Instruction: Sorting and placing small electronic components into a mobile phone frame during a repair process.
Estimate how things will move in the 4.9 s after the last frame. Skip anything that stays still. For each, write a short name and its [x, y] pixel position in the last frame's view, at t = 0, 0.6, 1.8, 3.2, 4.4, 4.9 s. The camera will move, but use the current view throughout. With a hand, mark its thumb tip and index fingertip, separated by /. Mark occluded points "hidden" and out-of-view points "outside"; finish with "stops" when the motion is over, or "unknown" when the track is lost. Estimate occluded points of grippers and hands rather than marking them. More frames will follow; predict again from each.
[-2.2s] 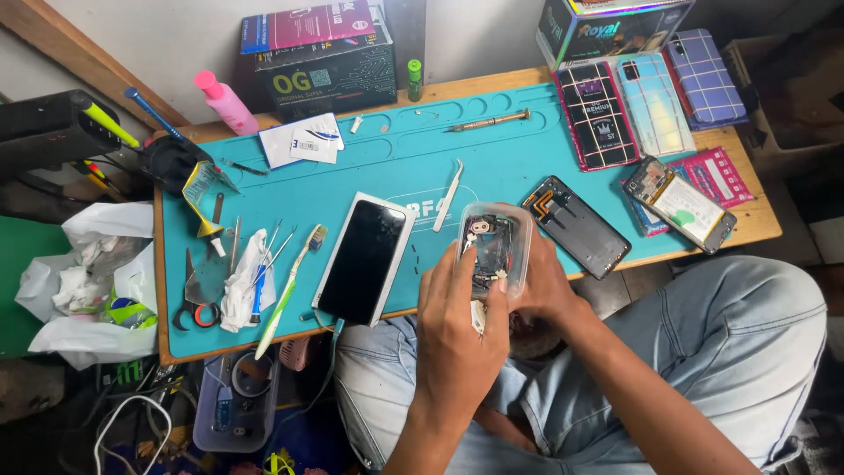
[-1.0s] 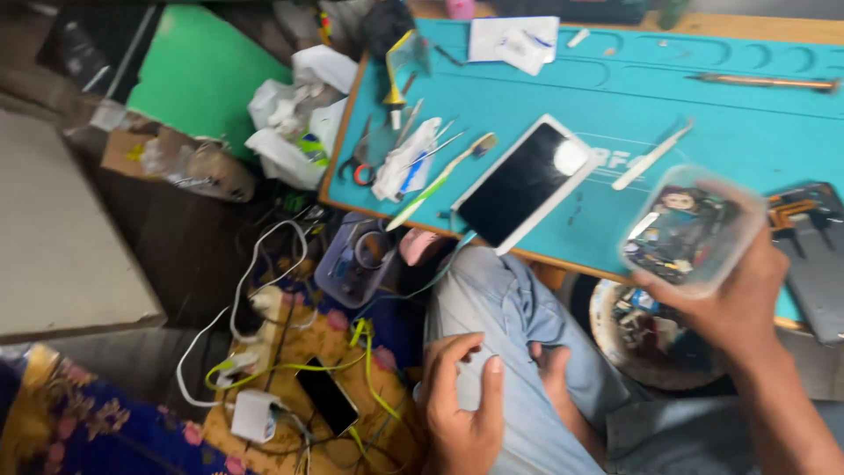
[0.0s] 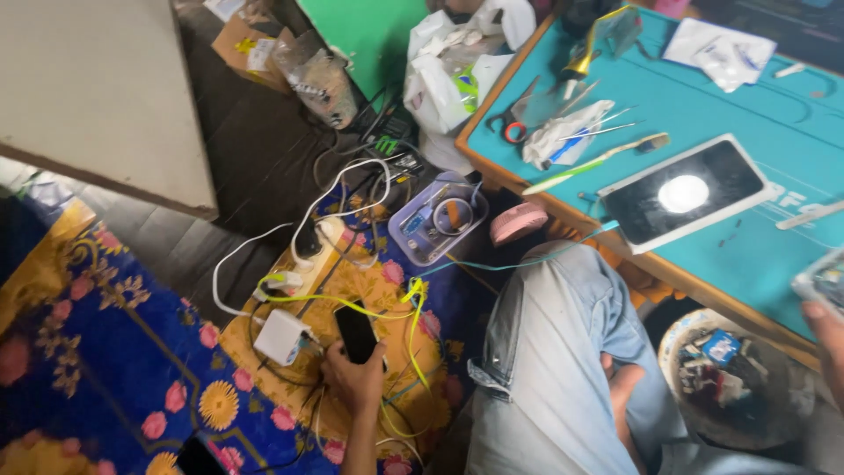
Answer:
clear plastic tub of small phone parts: [826, 284] [816, 292] [809, 304] stops
left hand: [381, 344]/[345, 344] [594, 317]/[558, 278] outside outside outside outside
right hand: [806, 305]/[805, 283] [749, 315]/outside [748, 332]/outside [747, 331]/outside [778, 338]/outside [795, 341]/outside

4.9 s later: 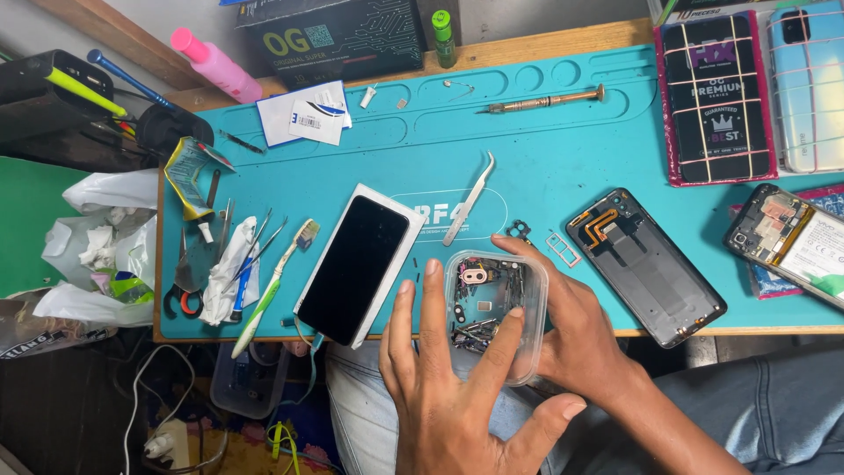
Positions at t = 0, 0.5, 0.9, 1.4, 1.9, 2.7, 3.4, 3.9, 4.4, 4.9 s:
tiny metallic phone component: hidden hidden hidden hidden hidden [494, 328] [493, 355] [478, 339] [487, 347] [483, 356]
left hand: [575, 396]/[520, 314] [584, 405]/[528, 315] [512, 359]/[509, 329] [502, 309]/[511, 320] [499, 320]/[503, 326] [483, 326]/[484, 329] [483, 360]/[486, 357] [467, 343]/[473, 330] [476, 346]/[483, 341] [471, 359]/[476, 349]
right hand: [510, 345]/[502, 244] [513, 328]/[501, 250] [496, 329]/[502, 251] [504, 308]/[500, 247] [491, 327]/[498, 246] [482, 349]/[499, 246] [470, 364]/[498, 242] stops

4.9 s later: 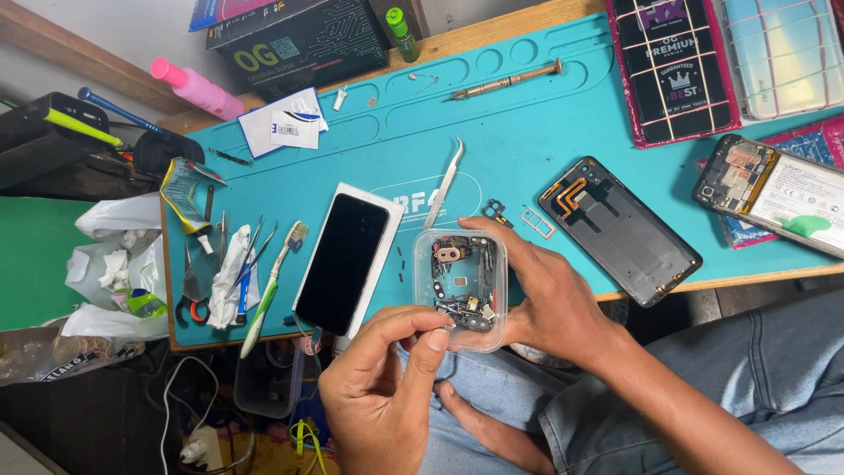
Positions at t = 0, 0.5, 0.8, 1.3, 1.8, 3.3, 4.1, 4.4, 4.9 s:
thin dark phone button piece: hidden hidden hidden hidden hidden hidden hidden [421, 317] [438, 331]
left hand: [438, 331]/[443, 321] [435, 328]/[438, 323] [449, 328]/[441, 332] [465, 339]/[475, 294] [464, 329]/[463, 283] [450, 316]/[452, 273] [443, 281]/[448, 275] [413, 323]/[412, 297] [426, 337]/[431, 318]
right hand: [450, 343]/[466, 221] [447, 351]/[465, 224] [450, 352]/[467, 225] [459, 351]/[467, 228] [464, 342]/[469, 228] [462, 331]/[468, 228] [457, 332]/[467, 227] [447, 348]/[463, 223] [447, 350]/[462, 225]

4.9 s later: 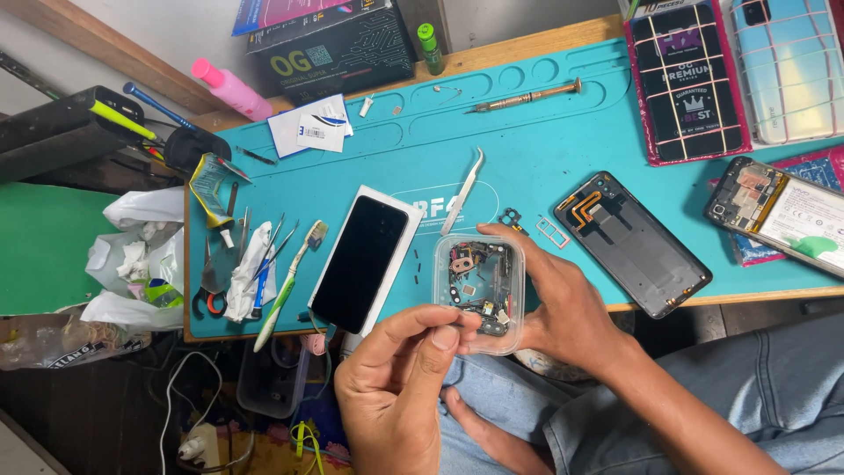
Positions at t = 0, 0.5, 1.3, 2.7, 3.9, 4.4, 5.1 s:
left hand: [449, 330]/[453, 314] [461, 334]/[469, 323] [460, 333]/[464, 322] [486, 322]/[491, 292] [488, 286]/[487, 282] [460, 314]/[462, 310] [455, 322]/[457, 282]
right hand: [463, 349]/[483, 229] [464, 349]/[483, 230] [464, 346]/[483, 229] [477, 326]/[483, 236] [476, 317]/[479, 240] [467, 358]/[479, 236] [470, 343]/[484, 236]

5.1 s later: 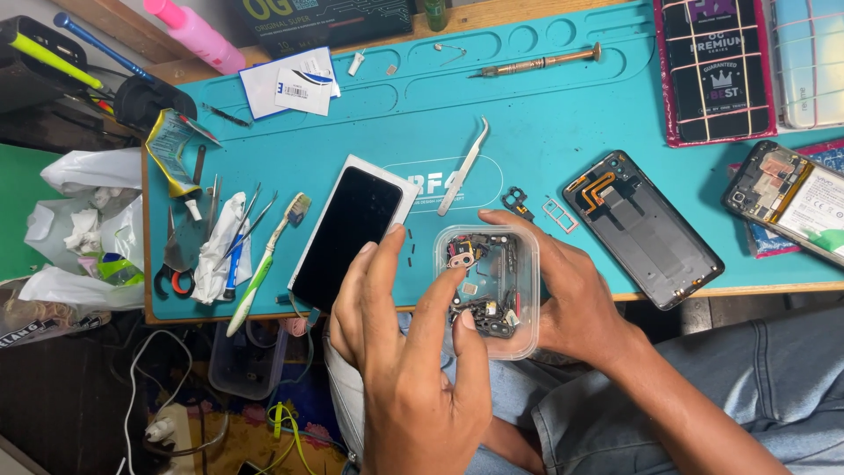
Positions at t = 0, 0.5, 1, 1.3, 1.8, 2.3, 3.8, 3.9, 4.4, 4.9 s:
left hand: [461, 317]/[464, 270] [476, 319]/[485, 270] [504, 337]/[507, 289] [510, 341]/[511, 292] [503, 340]/[493, 288] [508, 345]/[495, 289] [502, 326]/[479, 270] [504, 329]/[485, 280] [518, 338]/[487, 278] [529, 354]/[493, 291]
right hand: [468, 334]/[489, 218] [468, 336]/[489, 217] [501, 352]/[491, 216] [481, 331]/[493, 220] [471, 335]/[494, 219] [477, 321]/[494, 218] [476, 326]/[495, 218] [471, 334]/[495, 217] [476, 336]/[494, 218] [485, 326]/[495, 218]

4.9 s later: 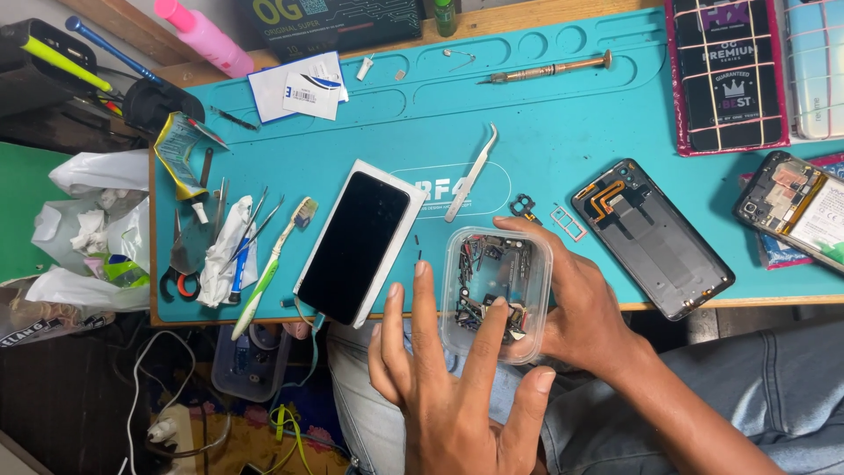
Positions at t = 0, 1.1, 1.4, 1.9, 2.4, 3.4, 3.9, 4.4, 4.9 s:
left hand: [542, 367]/[504, 302] [538, 353]/[471, 285] [552, 350]/[472, 278] [536, 354]/[466, 283] [553, 356]/[501, 288] [555, 356]/[508, 289] [535, 346]/[485, 278] [543, 363]/[491, 300] [556, 366]/[499, 284]
right hand: [493, 335]/[506, 227] [475, 362]/[499, 226] [475, 358]/[501, 228] [476, 360]/[503, 227] [489, 346]/[503, 231] [487, 348]/[501, 233] [481, 369]/[501, 232] [484, 357]/[499, 235] [480, 354]/[501, 234]

